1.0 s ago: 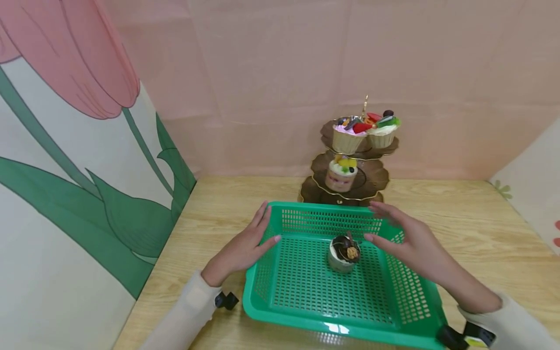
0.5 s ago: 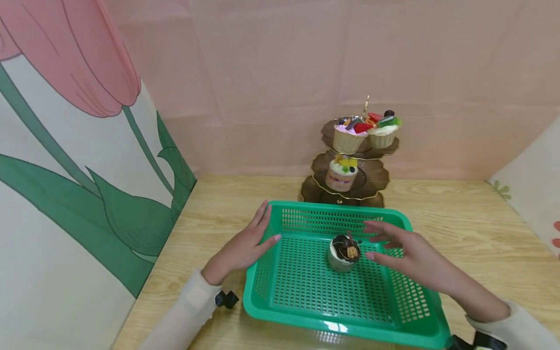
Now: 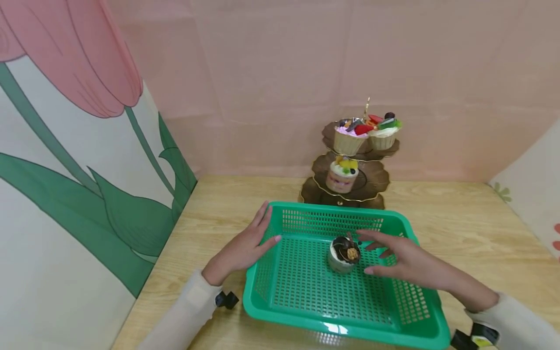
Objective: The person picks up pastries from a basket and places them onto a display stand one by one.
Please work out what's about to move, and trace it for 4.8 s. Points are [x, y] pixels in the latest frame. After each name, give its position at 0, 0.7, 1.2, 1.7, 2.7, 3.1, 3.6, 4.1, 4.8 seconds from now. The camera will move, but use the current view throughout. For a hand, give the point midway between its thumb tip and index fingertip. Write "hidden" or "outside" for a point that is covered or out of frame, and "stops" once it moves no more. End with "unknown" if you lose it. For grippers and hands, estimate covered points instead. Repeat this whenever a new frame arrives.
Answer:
chocolate-topped dessert cup with cookie: [344, 254] [344, 254] [343, 255] [343, 259] [343, 265] [345, 267] [347, 270] [350, 269] [356, 254]
right hand: [369, 250] [363, 249] [363, 254] [362, 257] [359, 261] [358, 265] [359, 267] [361, 268] [369, 249]

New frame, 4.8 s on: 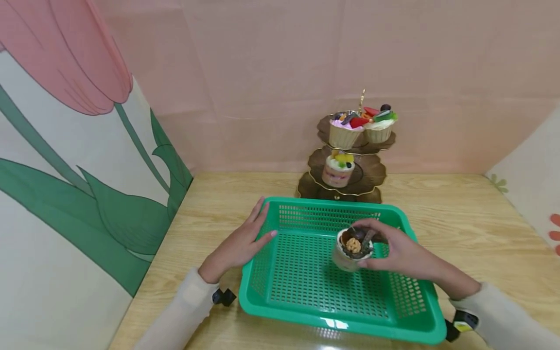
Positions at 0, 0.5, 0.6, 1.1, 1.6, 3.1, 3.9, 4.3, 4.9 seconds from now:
chocolate-topped dessert cup with cookie: [353, 249] [376, 231] [378, 226] [385, 198] [389, 184] [383, 169] [372, 169] stops
right hand: [365, 244] [390, 227] [392, 221] [399, 195] [404, 180] [395, 162] [385, 162] stops

